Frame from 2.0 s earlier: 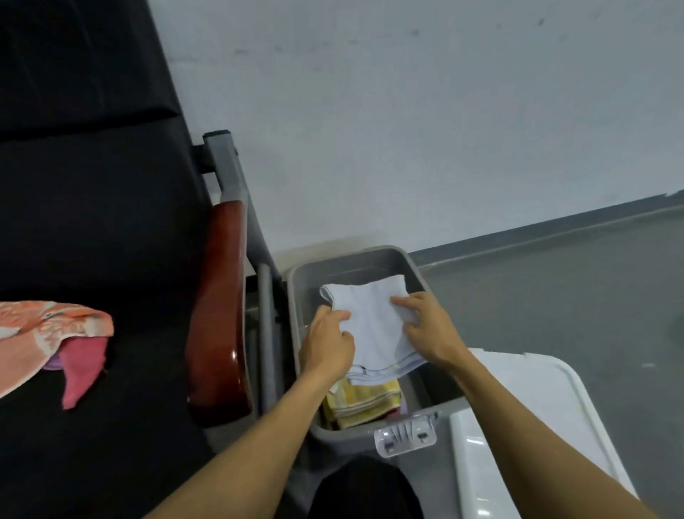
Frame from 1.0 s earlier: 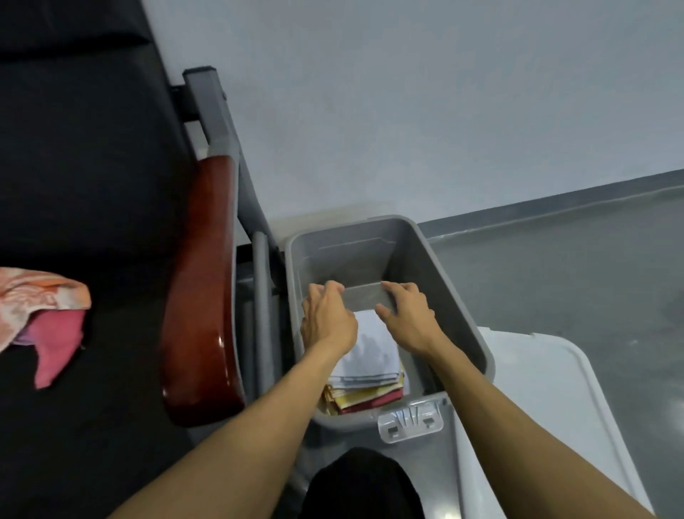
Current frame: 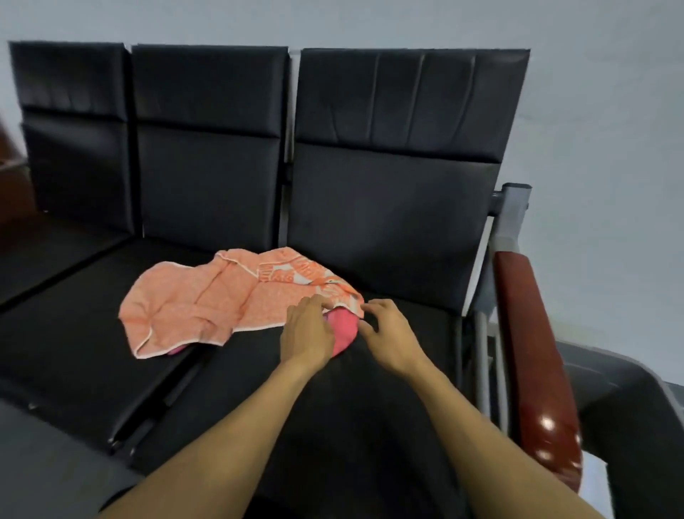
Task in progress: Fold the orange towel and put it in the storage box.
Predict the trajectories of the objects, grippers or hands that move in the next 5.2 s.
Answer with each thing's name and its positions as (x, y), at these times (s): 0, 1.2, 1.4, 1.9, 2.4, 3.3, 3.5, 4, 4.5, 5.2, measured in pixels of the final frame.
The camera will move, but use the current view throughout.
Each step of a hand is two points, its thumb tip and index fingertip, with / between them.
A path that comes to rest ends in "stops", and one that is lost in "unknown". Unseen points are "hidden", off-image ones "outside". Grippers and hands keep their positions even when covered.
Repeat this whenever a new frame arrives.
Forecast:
orange towel with leaf pattern: (224, 296) (223, 319) (224, 324) (232, 319) (240, 326) (261, 344) (268, 349) (285, 351) (297, 339) (331, 373)
left hand: (321, 320)/(330, 303) (350, 357)/(345, 362) (338, 364)/(336, 369) (334, 359)/(335, 368) (346, 360)/(343, 367) (314, 364)/(331, 352) (316, 358)/(321, 353) (336, 341)/(336, 357) (346, 360)/(348, 361) (346, 356)/(349, 355)
right hand: (359, 320)/(363, 304) (365, 361)/(362, 363) (370, 368)/(373, 373) (364, 363)/(360, 368) (346, 365)/(344, 365) (351, 365)/(366, 331) (367, 357)/(362, 355) (354, 357)/(362, 338) (346, 368)/(338, 349) (355, 357)/(345, 353)

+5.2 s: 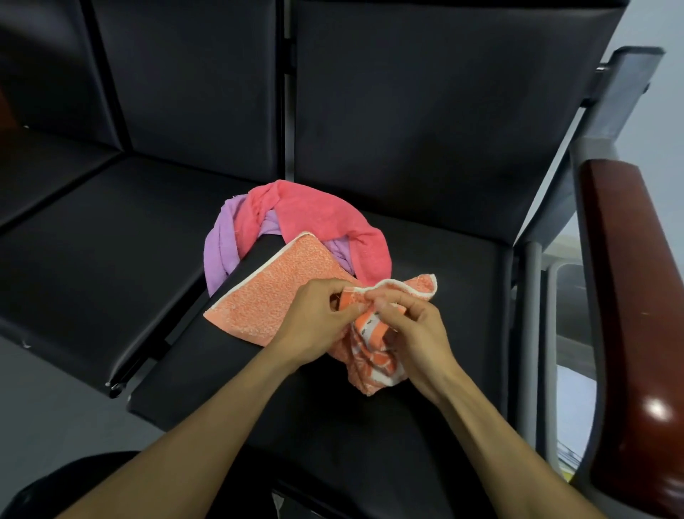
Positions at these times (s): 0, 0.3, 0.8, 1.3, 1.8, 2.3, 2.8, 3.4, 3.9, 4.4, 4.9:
orange towel with leaf pattern: (347, 321) (345, 321) (348, 330) (351, 341) (325, 321) (313, 312) (306, 314) (287, 324) stops
left hand: (365, 303)/(370, 302) (351, 297)/(355, 291) (359, 299)/(366, 302) (367, 311)/(367, 312) (298, 293)/(306, 297) (261, 281)/(267, 285) (226, 276)/(237, 279) (197, 278)/(208, 279) (209, 279)/(218, 282) (201, 280)/(209, 279) (186, 278)/(194, 276)
right hand: (377, 304)/(365, 300) (375, 311)/(366, 303) (366, 307)/(375, 324) (364, 312)/(375, 324) (362, 343)/(368, 345) (361, 316)/(386, 339) (375, 325)/(392, 337) (367, 354)/(388, 361) (384, 362)/(380, 364) (388, 380)/(389, 366) (411, 345)/(413, 344)

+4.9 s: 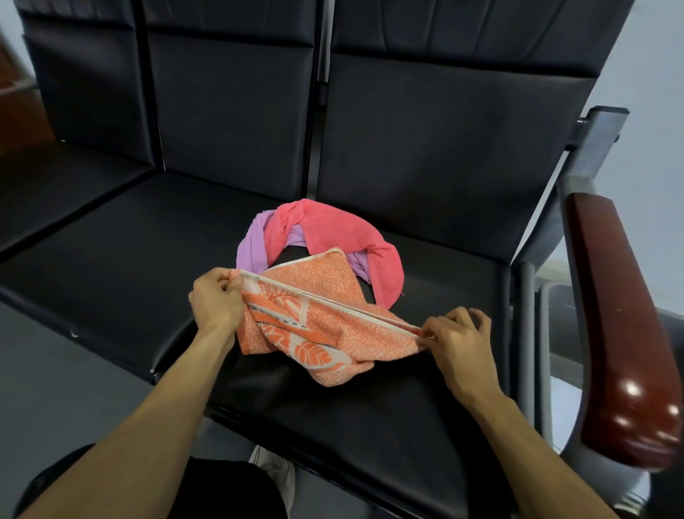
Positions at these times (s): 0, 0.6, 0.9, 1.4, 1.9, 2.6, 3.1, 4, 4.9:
orange towel with leaf pattern: (321, 319) (319, 317) (326, 303) (337, 264) (336, 257) (359, 352) (364, 394) (351, 376) (365, 371)
left hand: (233, 277)/(241, 275) (234, 268)/(247, 268) (216, 233)/(231, 232) (154, 135)/(171, 135) (181, 154)/(194, 155) (205, 198)/(222, 207) (382, 295)/(389, 274) (384, 309)/(376, 303) (384, 308)/(380, 304)
right hand: (426, 344)/(428, 342) (427, 335)/(435, 344) (450, 271)/(445, 273) (557, 138)/(537, 145) (510, 161)/(497, 171) (532, 196)/(516, 209) (390, 289)/(388, 290) (392, 305)/(389, 303) (376, 317)/(380, 297)

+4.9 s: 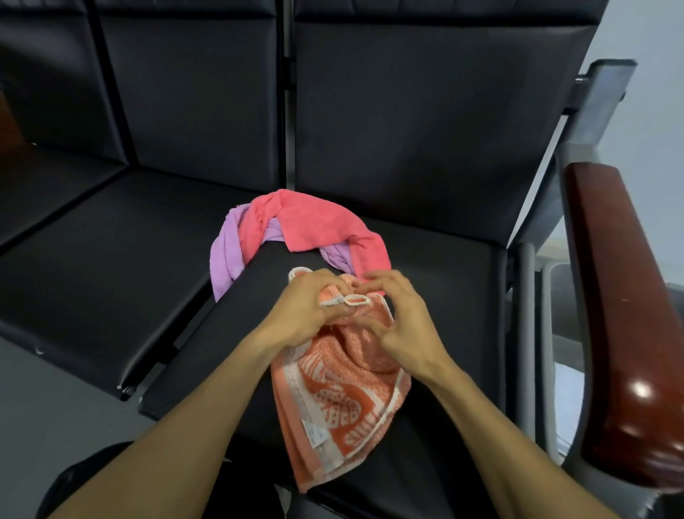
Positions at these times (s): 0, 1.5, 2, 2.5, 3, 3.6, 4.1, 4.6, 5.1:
orange towel with leaf pattern: (340, 380) (342, 389) (337, 388) (335, 375) (335, 371) (337, 366) (358, 278) (347, 330) (348, 251)
left hand: (360, 308)/(356, 303) (356, 286)/(354, 295) (301, 307)/(312, 304) (291, 281)/(298, 277) (283, 279)/(288, 272) (273, 273)/(280, 262) (243, 164)/(249, 146) (228, 130)/(244, 130) (219, 177)/(234, 190)
right hand: (351, 319)/(355, 296) (358, 293)/(364, 288) (341, 324)/(354, 326) (370, 313)/(375, 301) (362, 309)/(379, 312) (378, 291)/(381, 293) (432, 143)/(441, 157) (480, 106)/(474, 135) (467, 157)/(465, 179)

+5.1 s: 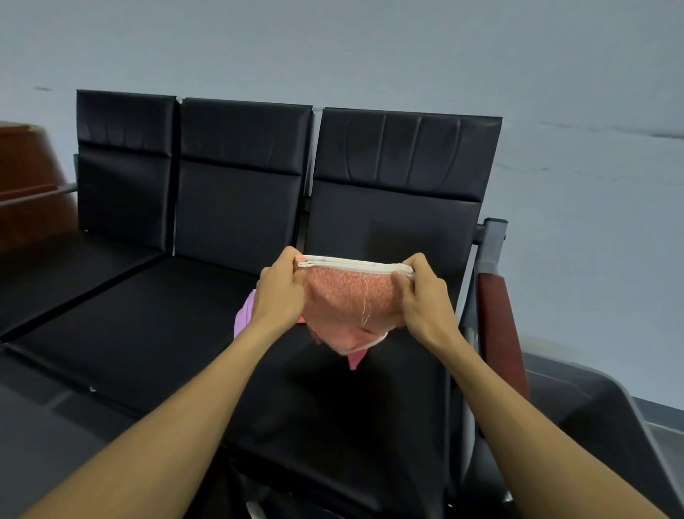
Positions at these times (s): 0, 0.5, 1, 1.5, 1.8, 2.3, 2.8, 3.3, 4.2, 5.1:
orange towel with leaf pattern: (353, 303) (355, 402) (348, 411) (350, 392) (349, 392) (348, 392) (347, 392) (352, 400) (357, 444) (356, 428)
left hand: (296, 268)/(303, 274) (311, 294)/(312, 286) (327, 334)/(329, 317) (384, 429)/(370, 430) (375, 439)/(381, 437) (383, 443)/(388, 431) (364, 437)/(383, 447) (347, 396)/(350, 398) (333, 380)/(324, 375) (335, 360)/(327, 365)
right hand: (401, 267)/(401, 275) (398, 292)/(399, 299) (375, 352)/(382, 337) (376, 399)/(368, 398) (374, 406)/(361, 397) (368, 406)/(359, 387) (368, 408)/(359, 388) (382, 378)/(377, 368) (367, 365)/(368, 374) (375, 359)/(380, 368)

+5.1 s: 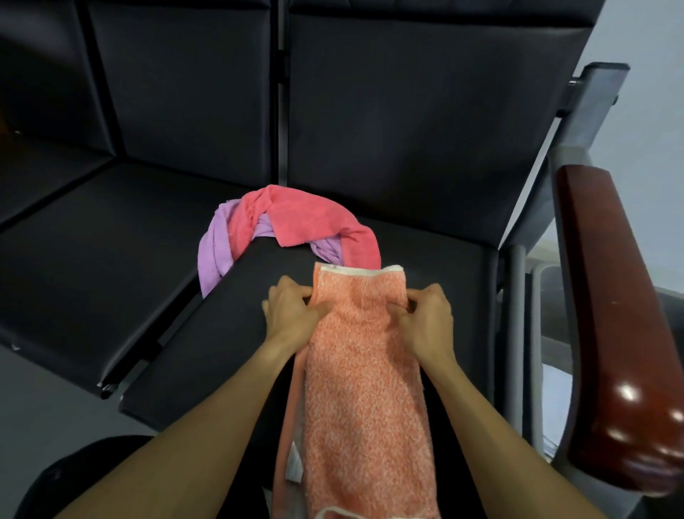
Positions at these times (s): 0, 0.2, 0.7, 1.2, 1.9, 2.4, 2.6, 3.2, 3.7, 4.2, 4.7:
orange towel with leaf pattern: (361, 396) (354, 379) (347, 359) (346, 355) (344, 356) (345, 365) (344, 363) (345, 340) (360, 295) (676, 191) outside
left hand: (332, 303)/(321, 311) (328, 283)/(324, 290) (319, 326)/(313, 322) (310, 357)/(335, 323) (330, 330)/(318, 295) (320, 327)/(304, 312) (321, 317)/(307, 310) (310, 331)/(316, 302) (312, 288)/(332, 264) (572, 181)/(608, 124) outside
right hand: (390, 302)/(396, 318) (402, 284)/(400, 311) (383, 349)/(378, 326) (377, 378)/(383, 312) (361, 330)/(367, 296) (369, 326)/(390, 306) (371, 321)/(379, 307) (389, 341)/(368, 293) (410, 307)/(392, 272) outside outside

